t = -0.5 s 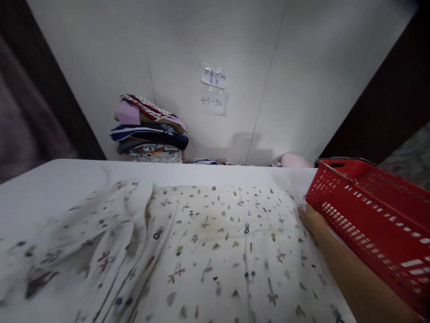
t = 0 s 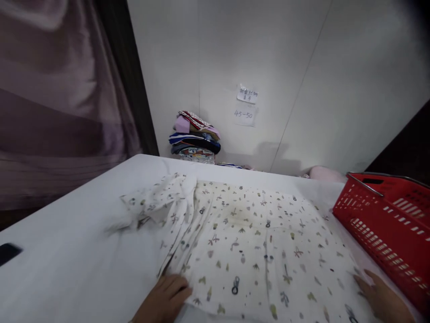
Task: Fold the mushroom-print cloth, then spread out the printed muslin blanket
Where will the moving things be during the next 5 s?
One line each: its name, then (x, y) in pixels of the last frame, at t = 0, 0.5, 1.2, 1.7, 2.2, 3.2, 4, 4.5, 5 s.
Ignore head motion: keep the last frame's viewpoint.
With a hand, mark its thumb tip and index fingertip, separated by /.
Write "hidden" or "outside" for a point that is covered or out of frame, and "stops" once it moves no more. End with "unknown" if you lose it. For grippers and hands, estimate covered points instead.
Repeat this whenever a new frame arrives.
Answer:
white printed muslin blanket: (239, 242) (241, 250) (250, 260) (251, 251) (251, 250) (249, 250) (234, 260) stops
left hand: (177, 296)/(191, 293) (194, 307)/(201, 307) (194, 312)/(197, 305) (190, 212)/(186, 209) (186, 199)/(182, 201) unknown

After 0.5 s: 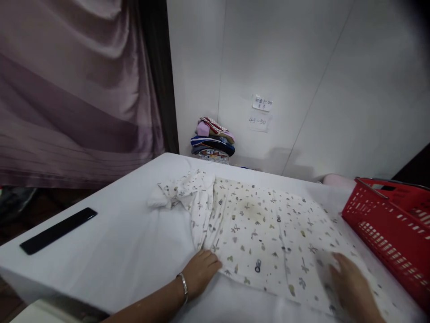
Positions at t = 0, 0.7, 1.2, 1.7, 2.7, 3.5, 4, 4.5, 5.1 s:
white printed muslin blanket: (252, 233) (261, 238) (261, 233) (261, 234) (260, 232) (247, 236) stops
left hand: (215, 267)/(220, 268) (216, 269)/(218, 264) (211, 200)/(207, 197) (207, 190)/(203, 191) unknown
right hand: (332, 266)/(329, 257) (221, 272)/(219, 271) (221, 273)/(214, 272) (221, 274)/(215, 272) (222, 273)/(214, 272) (222, 279)/(213, 275) (224, 282)/(213, 277) stops

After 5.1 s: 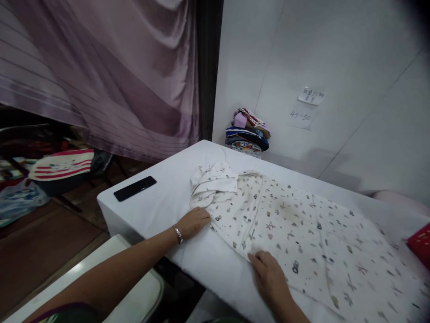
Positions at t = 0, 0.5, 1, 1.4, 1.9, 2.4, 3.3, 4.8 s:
white printed muslin blanket: (286, 231) (287, 228) (286, 228) (285, 226) (286, 221) (283, 216) (288, 230) (282, 223)
left hand: (207, 222)/(210, 224) (205, 218)/(207, 222) (200, 227)/(203, 227) (213, 183)/(214, 177) (214, 182)/(211, 179) (223, 175)/(224, 175) (229, 221)/(235, 217) (155, 199)/(154, 194)
right hand: (260, 266)/(248, 256) (253, 261)/(246, 259) (235, 259)/(227, 249) (226, 251)/(219, 248) (232, 189)/(233, 187) (228, 184)/(231, 186) (234, 222)/(234, 223) (233, 205)/(228, 197)

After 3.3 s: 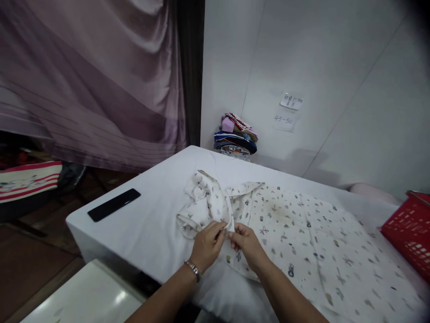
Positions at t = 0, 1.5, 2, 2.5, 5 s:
white printed muslin blanket: (282, 235) (276, 230) (269, 225) (268, 218) (212, 210)
left hand: (223, 232)/(229, 226) (139, 220)/(137, 213) (157, 275)/(160, 276) (192, 294)/(193, 289) (100, 187)/(100, 186)
right hand: (229, 233)/(228, 234) (226, 214)/(220, 206) (220, 209)/(218, 210) (198, 186)/(200, 181) (237, 157)/(236, 150)

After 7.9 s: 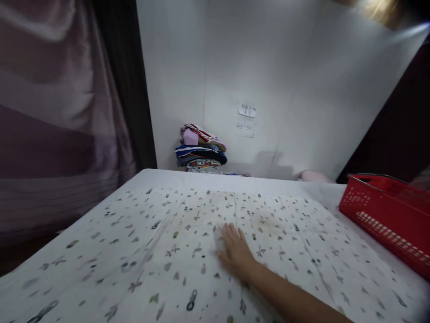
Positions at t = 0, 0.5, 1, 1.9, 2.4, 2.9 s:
white printed muslin blanket: (205, 247) (215, 242) (274, 237) (285, 234) (308, 241) (307, 249)
right hand: (215, 255)/(218, 231) (226, 268)/(227, 242) (291, 236)/(277, 233) (344, 266)/(343, 265) (388, 224)/(389, 228) (428, 298)/outside

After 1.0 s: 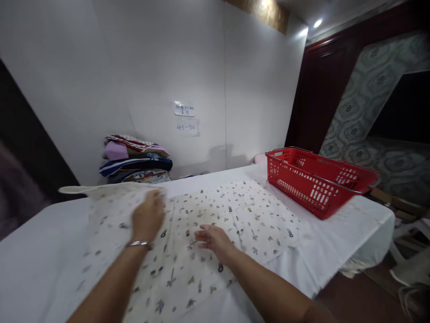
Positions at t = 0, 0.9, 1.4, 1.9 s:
white printed muslin blanket: (188, 233) (212, 224) (223, 224) (230, 230)
left hand: (177, 199)/(176, 194) (237, 257)/(241, 244) (186, 274)/(192, 256) (180, 292)/(187, 272)
right hand: (205, 226)/(200, 227) (258, 231)/(259, 230) (278, 189)/(279, 191) (307, 229)/(309, 230)

